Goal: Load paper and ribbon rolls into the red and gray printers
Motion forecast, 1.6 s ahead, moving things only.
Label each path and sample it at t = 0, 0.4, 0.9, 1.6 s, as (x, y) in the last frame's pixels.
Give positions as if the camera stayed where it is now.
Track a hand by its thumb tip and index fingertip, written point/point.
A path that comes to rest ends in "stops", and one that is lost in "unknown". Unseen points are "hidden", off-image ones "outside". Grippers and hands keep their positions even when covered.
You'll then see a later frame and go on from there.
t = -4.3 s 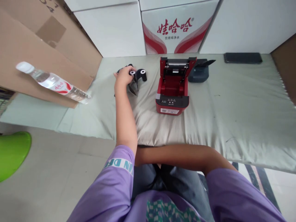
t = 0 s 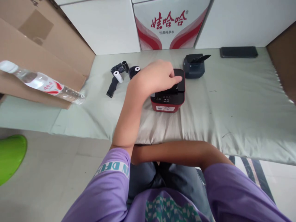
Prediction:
left hand: (177, 78)/(166, 89) (179, 82)/(173, 86) (164, 63)/(163, 68) (164, 79)/(158, 81)

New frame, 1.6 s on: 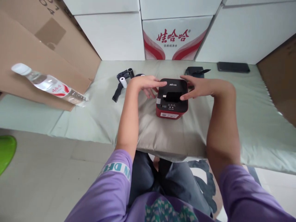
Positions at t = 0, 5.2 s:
red printer with black lid: (172, 97) (171, 69)
left hand: (169, 88)/(163, 89) (159, 75)/(150, 63)
right hand: (179, 96)/(180, 76) (196, 56)/(199, 42)

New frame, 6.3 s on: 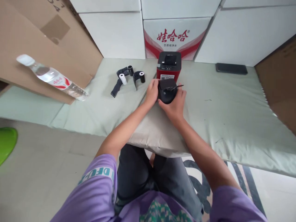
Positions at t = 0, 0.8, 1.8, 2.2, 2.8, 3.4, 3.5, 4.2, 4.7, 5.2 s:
small gray printer: (167, 91) (163, 96) (164, 97) (164, 98) (165, 99) (166, 99) (166, 99) (165, 99) (164, 100) (162, 103)
right hand: (159, 101)/(178, 83) (168, 103)/(175, 89) (171, 91)/(169, 84) (171, 89)/(167, 87) (172, 89)/(174, 80) (176, 87)/(181, 78) (177, 87)/(181, 78) (179, 86)/(178, 82) (181, 85)/(179, 82) (178, 85)/(175, 83)

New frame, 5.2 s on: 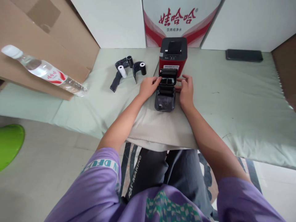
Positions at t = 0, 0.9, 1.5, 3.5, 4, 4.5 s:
black ribbon roll with loose tail: (166, 93) (167, 92) (167, 92) hidden hidden (112, 57)
left hand: (163, 76)/(156, 87) (164, 92)/(170, 90) (164, 93)/(170, 90) unknown

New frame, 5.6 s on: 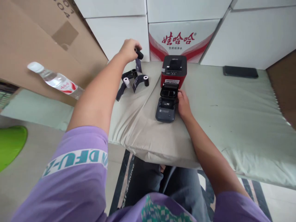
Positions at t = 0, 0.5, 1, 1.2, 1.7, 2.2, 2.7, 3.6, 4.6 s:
black ribbon roll with white core: (145, 81) (145, 81) (145, 81) (145, 80) (145, 79) (143, 72) (144, 77) (168, 100) (168, 103)
black ribbon roll with loose tail: (138, 54) (145, 65) (145, 68) stops
left hand: (136, 58)/(140, 50) (145, 70)/(145, 62) (148, 64)/(149, 59) (149, 75)/(150, 76) (147, 83)/(147, 77) (151, 68)/(145, 68) (153, 69)/(142, 77) (169, 103)/(167, 98) (162, 108)/(159, 109)

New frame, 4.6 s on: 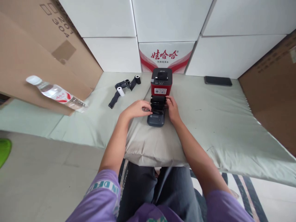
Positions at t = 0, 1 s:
left hand: (152, 114)/(150, 114) (155, 111)/(157, 102)
right hand: (167, 99)/(164, 98) (157, 106)/(155, 102)

